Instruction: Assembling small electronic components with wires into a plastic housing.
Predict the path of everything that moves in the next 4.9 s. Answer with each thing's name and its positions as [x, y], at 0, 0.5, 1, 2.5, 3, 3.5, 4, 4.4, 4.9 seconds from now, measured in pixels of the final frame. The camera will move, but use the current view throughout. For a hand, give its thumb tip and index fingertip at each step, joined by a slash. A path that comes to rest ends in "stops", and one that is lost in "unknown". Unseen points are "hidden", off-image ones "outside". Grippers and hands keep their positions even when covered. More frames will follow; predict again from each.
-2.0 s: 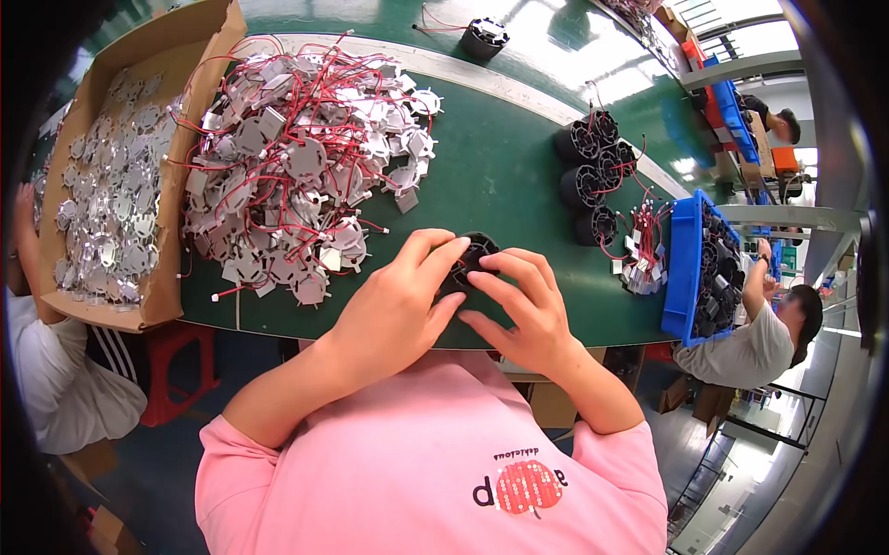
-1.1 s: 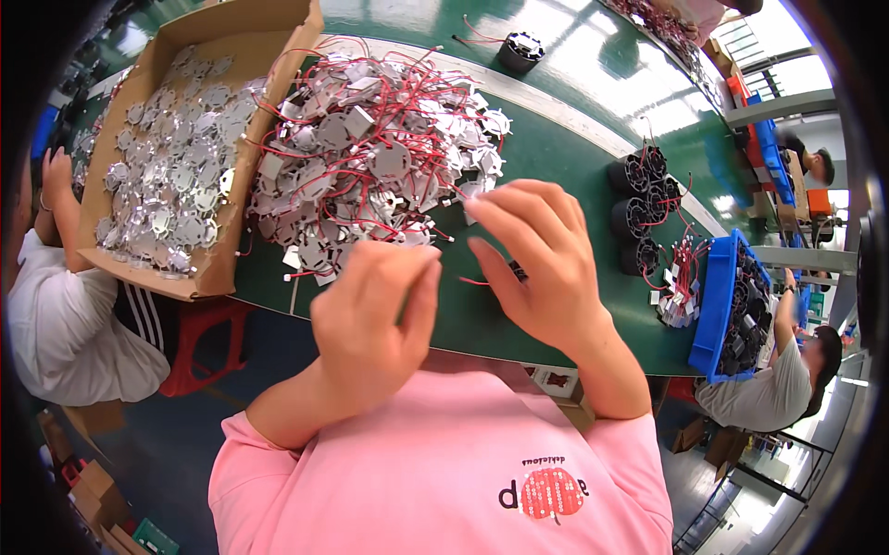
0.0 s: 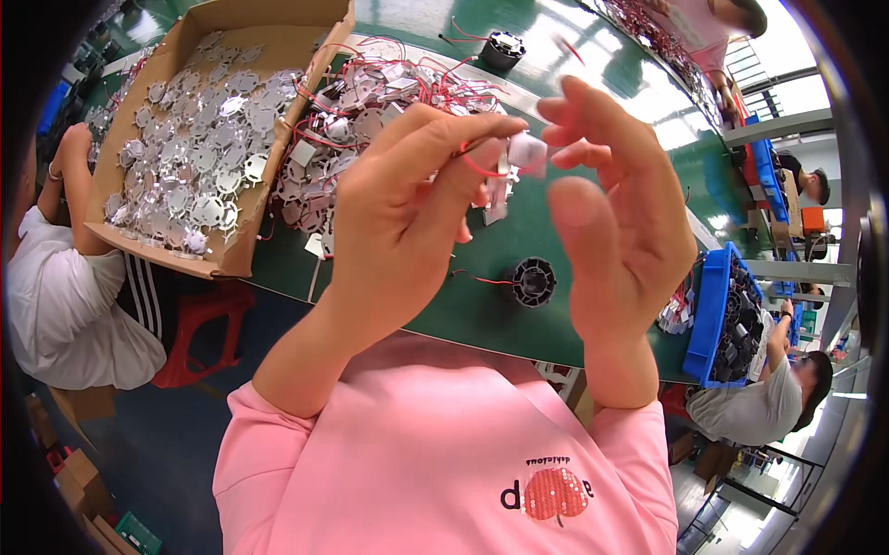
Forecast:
black round plastic housing: [532, 282] [532, 282] hidden [537, 292] [532, 303] [532, 308] [551, 284] [547, 292] [541, 287]
white plate with battery and red wire: [522, 155] [583, 232] [566, 271] [542, 286] [539, 303] [536, 304] [574, 296] [562, 297] [560, 291]
left hand: [490, 154]/[510, 120] [510, 243]/[529, 208] [510, 251]/[522, 231] [520, 306]/[528, 255] [525, 329]/[529, 280] [530, 327]/[533, 291] [534, 316]/[539, 267] [535, 342]/[544, 261] [530, 338]/[538, 256]
right hand: [529, 182]/[547, 125] [535, 253]/[574, 200] [538, 297]/[550, 255] [524, 320]/[536, 263] [518, 331]/[537, 273] [508, 335]/[523, 279] [522, 332]/[558, 265] [527, 339]/[554, 270] [541, 327]/[544, 268]

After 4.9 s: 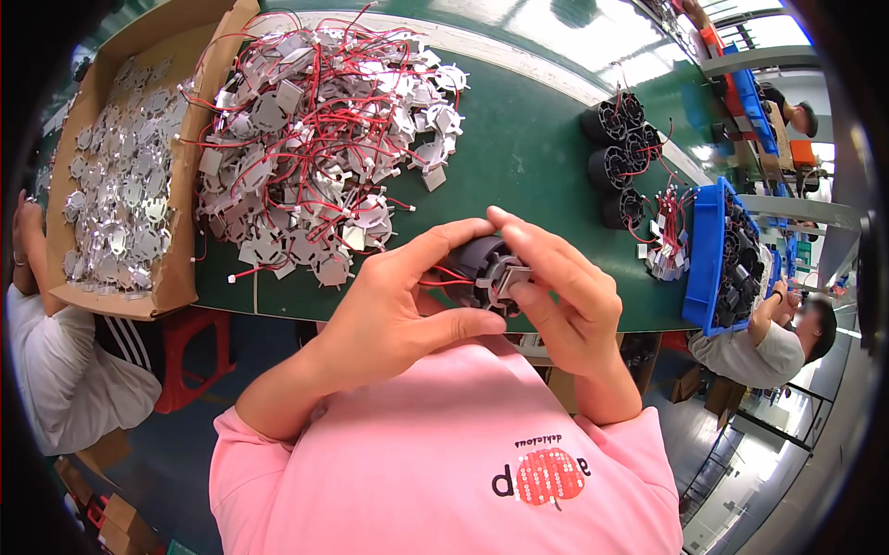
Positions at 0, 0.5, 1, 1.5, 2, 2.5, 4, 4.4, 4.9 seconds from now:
black round plastic housing: [485, 275] [499, 263] [578, 11] outside stops
white plate with battery and red wire: [506, 282] [519, 267] [594, 9] outside stops
black round plastic housing: [601, 122] [601, 122] [601, 122] [600, 126] [496, 252] [497, 265] [520, 225] stops
white plate with battery and red wire: hidden hidden hidden hidden hidden hidden [423, 103] [452, 136] [492, 186]
white plate with battery and red wire: hidden hidden hidden hidden hidden hidden hidden [486, 244] [473, 273]
left hand: [493, 323]/[490, 224] [484, 288]/[489, 224] [414, 243]/[412, 173] [396, 288]/[410, 235] [475, 262]/[497, 233] [459, 250]/[467, 233] [417, 148]/[407, 73] [517, 196]/[521, 172] [462, 177]/[499, 158]
right hand: [505, 307]/[497, 240] [496, 293]/[504, 215] [547, 56]/[551, 4] [580, 98]/[618, 119] [503, 282]/[498, 255] [492, 290]/[499, 231] [500, 154]/[498, 145] [580, 224]/[615, 140] [492, 218]/[520, 143]

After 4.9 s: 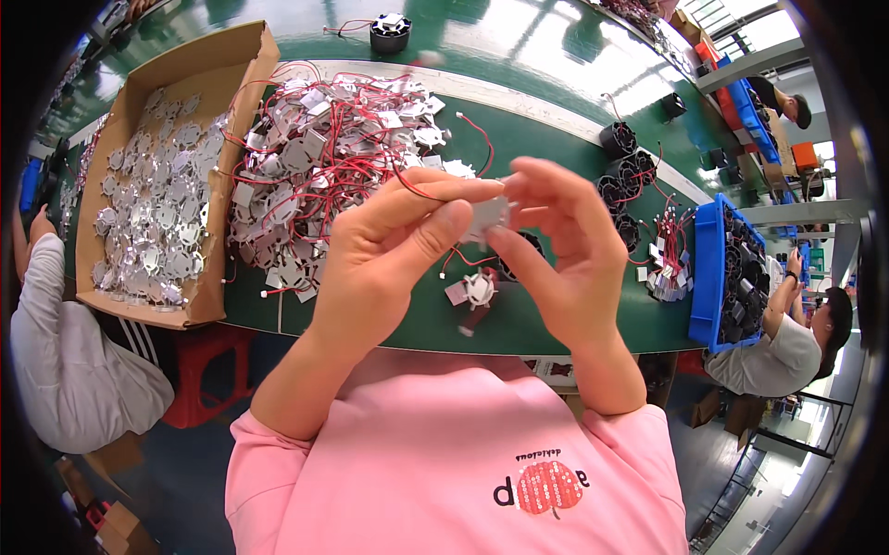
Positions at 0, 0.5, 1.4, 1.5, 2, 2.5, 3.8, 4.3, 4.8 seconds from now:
black round plastic housing: [521, 254] [521, 254] [521, 254] [521, 254] [521, 254] [518, 261] [508, 277] [534, 259] [565, 257]
white plate with battery and red wire: [485, 218] [465, 234] [546, 249] [547, 260] [535, 241] [526, 247] [518, 266] [546, 237] [590, 232]
left hand: [457, 210]/[490, 193] [463, 216]/[496, 172] [510, 257]/[525, 236] [502, 257]/[517, 241] [437, 250]/[431, 226] [504, 291]/[509, 230] [520, 295]/[519, 255] [518, 262]/[518, 233] [495, 235]/[496, 233]
right hand: [487, 246]/[509, 179] [479, 227]/[505, 174] [530, 295]/[538, 249] [535, 305]/[537, 261] [543, 275]/[528, 241] [536, 283]/[523, 246] [513, 311]/[505, 242] [518, 295]/[521, 216] [546, 313]/[557, 219]

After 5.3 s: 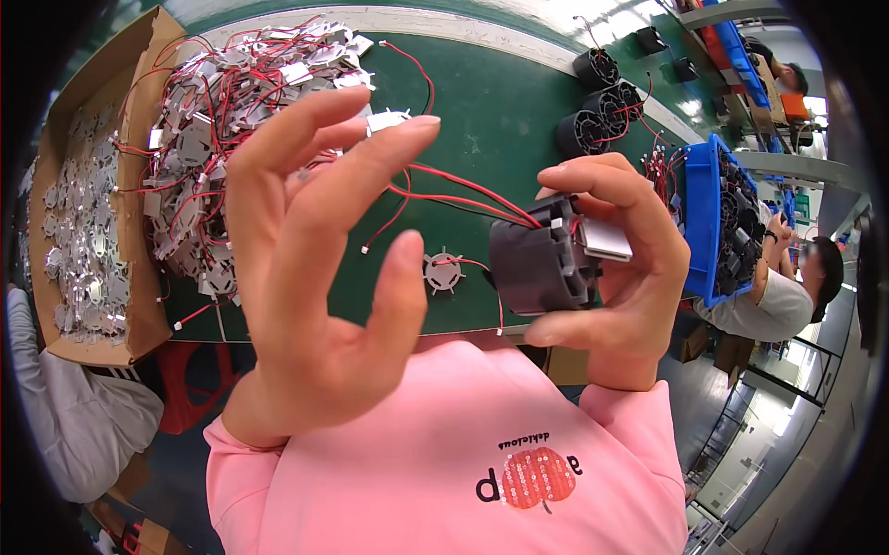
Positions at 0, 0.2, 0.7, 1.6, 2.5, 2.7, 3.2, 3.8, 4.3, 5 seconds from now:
black round plastic housing: [542, 259] [530, 276] outside outside stops
white plate with battery and red wire: [594, 240] [575, 254] outside outside stops
white plate with battery and red wire: [442, 271] [442, 271] [442, 271] [484, 267] [558, 241] [563, 258] [654, 175] [582, 226] [583, 231] [624, 246]
black round plastic housing: [605, 178] [605, 178] [605, 178] [605, 178] [605, 178] [605, 178] [605, 178] [556, 218] [556, 209] [564, 208]
left hand: [393, 231]/[436, 153] [411, 286]/[482, 212] [387, 288]/[421, 253] [474, 257]/[479, 244] [530, 211]/[513, 225] [552, 222]/[538, 229] [572, 193]/[564, 199] [522, 240]/[512, 244] [535, 220]/[532, 215] [578, 181]/[582, 172]
right hand: [501, 362]/[541, 183] [485, 373]/[532, 191] outside [552, 285]/[543, 241] [537, 259]/[564, 215] [546, 275]/[564, 235] [643, 191]/[657, 154] [588, 235]/[591, 199] [590, 245]/[590, 212] [615, 255]/[628, 215]

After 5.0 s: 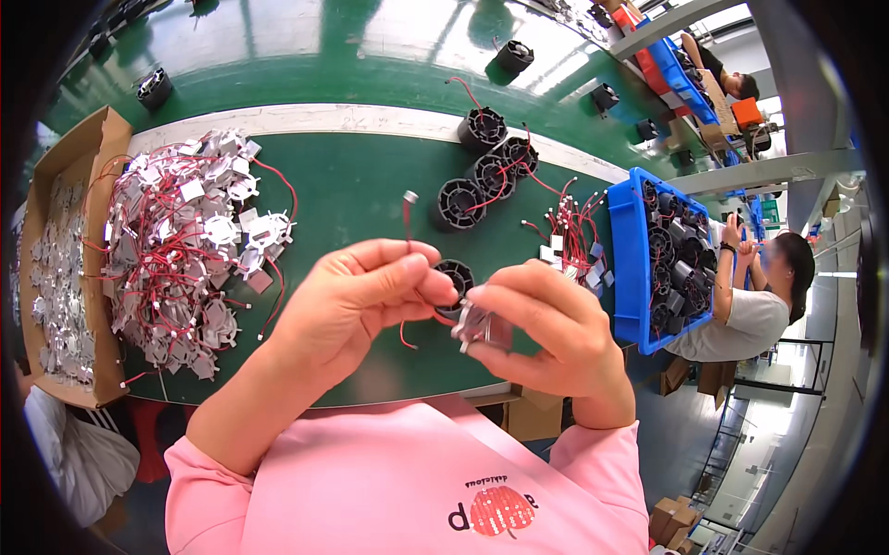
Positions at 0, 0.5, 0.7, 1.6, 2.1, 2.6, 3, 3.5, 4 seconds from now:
white plate with battery and red wire: [479, 325] [455, 291] [454, 293] [447, 316] [451, 315] [431, 334] [423, 342] [462, 340] [487, 381]
black round plastic housing: [451, 283] [451, 283] [451, 283] [437, 315] [446, 317] [428, 333] [420, 344] [450, 347] [464, 378]
left hand: [416, 268]/[432, 254] [374, 301]/[366, 277] [406, 318]/[386, 263] [429, 338]/[430, 286] [426, 336]/[435, 283] [442, 356]/[432, 302] [437, 363]/[429, 320] [399, 376]/[403, 358] [381, 385]/[391, 369]
right hand: [481, 332]/[476, 294] [472, 299]/[448, 272] [470, 307]/[442, 277] [458, 330]/[439, 298] [450, 337]/[449, 280] [438, 354]/[426, 292] [424, 366]/[407, 307] [434, 385]/[428, 310] [438, 403]/[441, 330]

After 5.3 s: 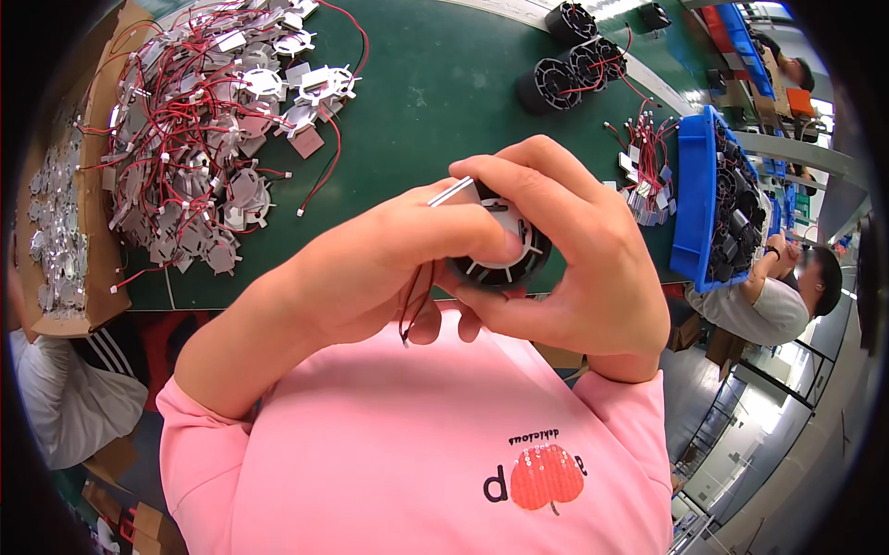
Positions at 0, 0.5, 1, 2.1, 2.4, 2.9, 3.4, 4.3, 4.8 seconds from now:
white plate with battery and red wire: [489, 229] [496, 215] [550, 215] hidden hidden hidden hidden hidden hidden
black round plastic housing: [497, 241] [501, 225] [495, 185] outside hidden hidden hidden hidden hidden
black round plastic housing: [664, 3] [664, 3] [664, 3] [664, 3] outside outside [456, 228] [430, 204] [430, 201]
black round plastic housing: [653, 17] [653, 17] [653, 17] [653, 17] [653, 17] outside [472, 128] [529, 133] [529, 133]
left hand: [511, 246]/[510, 262] [509, 220]/[506, 246] [468, 217]/[480, 149] unknown
right hand: [486, 279]/[463, 181] [479, 277]/[459, 169] [480, 248]/[510, 112] outside unknown

